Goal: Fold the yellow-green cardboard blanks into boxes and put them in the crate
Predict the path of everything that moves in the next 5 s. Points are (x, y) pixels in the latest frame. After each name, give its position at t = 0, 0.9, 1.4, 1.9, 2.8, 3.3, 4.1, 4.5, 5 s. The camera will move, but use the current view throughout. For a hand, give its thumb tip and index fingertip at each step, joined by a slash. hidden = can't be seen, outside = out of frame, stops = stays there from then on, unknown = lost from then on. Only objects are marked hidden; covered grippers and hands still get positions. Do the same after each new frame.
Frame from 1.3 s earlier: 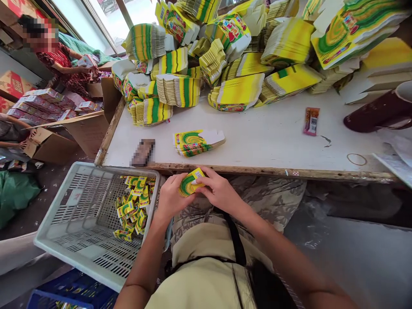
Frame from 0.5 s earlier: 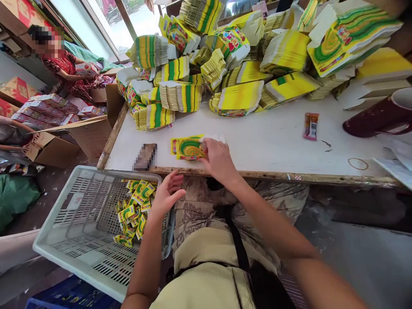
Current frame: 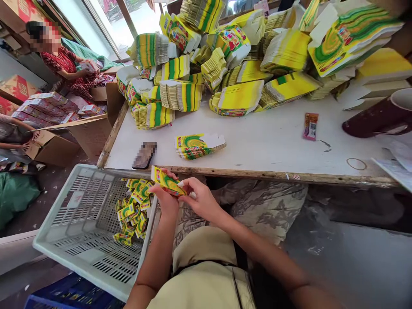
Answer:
yellow-green cardboard box: (169, 182) (197, 185) (203, 191) (193, 184) (141, 192) hidden hidden hidden hidden
yellow-green cardboard box: (199, 142) (199, 142) (199, 142) (199, 142) (199, 141) (180, 166) (180, 188) (199, 191) (207, 192)
left hand: (145, 187)/(167, 175) (200, 200)/(192, 178) (198, 200)/(199, 183) (192, 195)/(186, 179) (147, 201)/(133, 186) (179, 187)/(177, 168) (162, 184)/(174, 185) (208, 220)/(201, 186) (206, 205)/(203, 184)
right hand: (179, 198)/(179, 188) (203, 179)/(210, 159) (198, 188)/(188, 174) (200, 187)/(193, 175) (198, 158)/(198, 141) (191, 175)/(191, 158) (194, 192)/(193, 195) (205, 198)/(194, 200) (201, 188)/(195, 175)

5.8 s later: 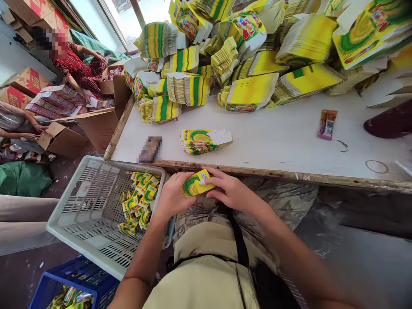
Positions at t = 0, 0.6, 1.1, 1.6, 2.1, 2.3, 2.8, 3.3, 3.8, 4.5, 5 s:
yellow-green cardboard box: (198, 183) (197, 184) (134, 194) hidden hidden hidden hidden hidden hidden hidden hidden
yellow-green cardboard box: (205, 136) (205, 136) (201, 137) (175, 173) (178, 180) (177, 177) (194, 183) (203, 187) (195, 181) (174, 179) hidden
yellow-green cardboard box: hidden hidden hidden (204, 136) (204, 136) (204, 136) (204, 136) (204, 136) (204, 136) (204, 136) (196, 141)
left hand: (196, 195)/(196, 175) (198, 195)/(198, 175) (144, 196)/(131, 183) (172, 176)/(179, 166) (176, 186)/(175, 175) (183, 177)/(174, 174) (194, 205)/(189, 171) (205, 199)/(199, 179) (193, 193)/(189, 176) (174, 190)/(165, 176) (180, 189)/(173, 173)
right hand: (207, 192)/(199, 186) (202, 193)/(196, 186) (207, 145)/(207, 134) (189, 183)/(190, 169) (188, 191)/(187, 183) (187, 189)/(188, 192) (202, 188)/(193, 192) (197, 185)/(189, 174) (202, 186)/(195, 173) (193, 175)/(196, 152) (204, 152)/(203, 140)

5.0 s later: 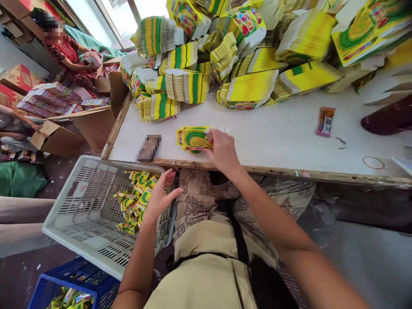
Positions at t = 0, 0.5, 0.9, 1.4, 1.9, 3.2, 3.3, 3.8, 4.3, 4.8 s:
yellow-green cardboard box: (196, 137) (175, 175) (193, 181) (203, 179) (197, 182) hidden hidden hidden hidden hidden
yellow-green cardboard box: hidden (205, 133) (205, 133) (205, 133) (205, 133) (199, 133) (198, 134) (173, 174) (186, 176) (198, 177)
left hand: (181, 187)/(173, 170) (166, 180)/(176, 171) (173, 185)/(188, 169) (204, 193)/(194, 169) (198, 192)/(194, 170) (151, 200)/(142, 185) (164, 198)/(159, 184) (162, 169)/(175, 164) (184, 178)/(183, 174) (200, 195)/(192, 173)
right hand: (204, 149)/(204, 136) (186, 189)/(187, 183) (212, 177)/(210, 182) (203, 175)/(197, 167) (203, 185)/(192, 171) (207, 138)/(206, 128) (208, 138)/(206, 129) (187, 188)/(185, 178) (202, 177)/(199, 177) (203, 184)/(206, 166)

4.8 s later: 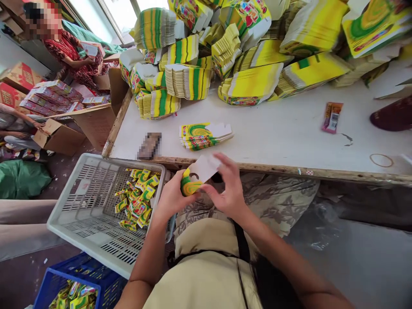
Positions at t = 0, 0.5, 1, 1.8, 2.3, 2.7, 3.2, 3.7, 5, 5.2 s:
yellow-green cardboard box: (205, 130) (205, 130) (205, 130) (205, 130) (198, 131) (184, 151) (178, 170) (193, 175) (192, 179) (192, 179)
left hand: (199, 194)/(191, 171) (199, 196)/(198, 177) (195, 189)/(189, 171) (197, 191)/(193, 172) (147, 196)/(137, 182) (184, 176)/(183, 159) (167, 177)/(174, 165) (196, 196)/(188, 166) (193, 190)/(189, 172) (194, 189)/(191, 171)
right hand: (202, 182)/(205, 165) (199, 184)/(193, 160) (204, 179)/(196, 160) (197, 187)/(191, 173) (204, 136)/(204, 127) (195, 157)/(195, 145) (190, 179)/(189, 175) (200, 183)/(194, 182) (197, 184)/(188, 178) (200, 187)/(193, 187)

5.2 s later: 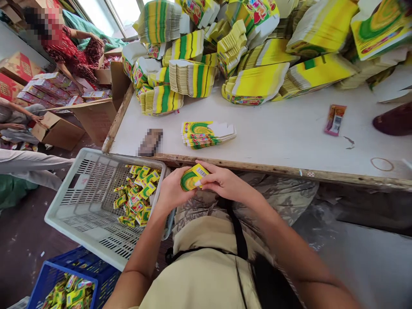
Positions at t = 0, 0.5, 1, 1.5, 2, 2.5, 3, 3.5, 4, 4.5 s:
yellow-green cardboard box: (207, 129) (207, 129) (200, 130) (166, 173) (168, 176) (184, 169) (193, 179) (207, 184) (192, 187) (194, 181)
left hand: (195, 188)/(193, 169) (186, 188)/(181, 170) (165, 190)/(161, 178) (169, 175)/(178, 159) (164, 168)/(170, 169) (171, 168)/(173, 164) (203, 197)/(192, 171) (210, 200)/(204, 174) (204, 197)/(200, 174) (199, 192)/(194, 173)
right hand: (201, 185)/(194, 185) (189, 186)/(187, 161) (209, 135)/(207, 128) (184, 175)/(187, 168) (177, 194)/(178, 183) (199, 174)/(198, 174) (202, 188)/(199, 180) (202, 177)/(194, 168) (199, 191)/(189, 176) (205, 185)/(198, 183)

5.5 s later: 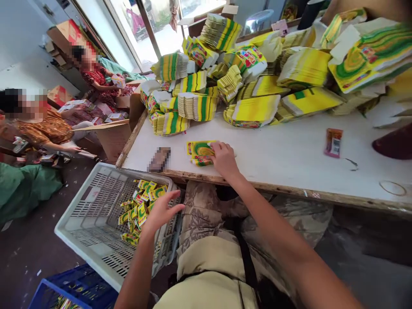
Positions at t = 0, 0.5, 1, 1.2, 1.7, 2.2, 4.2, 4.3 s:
yellow-green cardboard box: (203, 149) (170, 191) (196, 186) (200, 186) (211, 200) (198, 199) hidden hidden
yellow-green cardboard box: hidden (209, 152) (209, 152) (209, 152) (209, 152) (209, 152) (183, 189) (187, 188)
left hand: (184, 205)/(181, 192) (163, 187)/(174, 183) (185, 191)/(188, 181) (196, 214)/(186, 173) (211, 214)/(208, 188) (201, 207)/(197, 188) unknown
right hand: (212, 155)/(209, 148) (183, 213)/(184, 200) (212, 186)/(210, 187) (213, 190)/(207, 193) (203, 194)/(198, 185) (204, 200)/(192, 189) (191, 202)/(191, 194) (197, 196)/(198, 193)

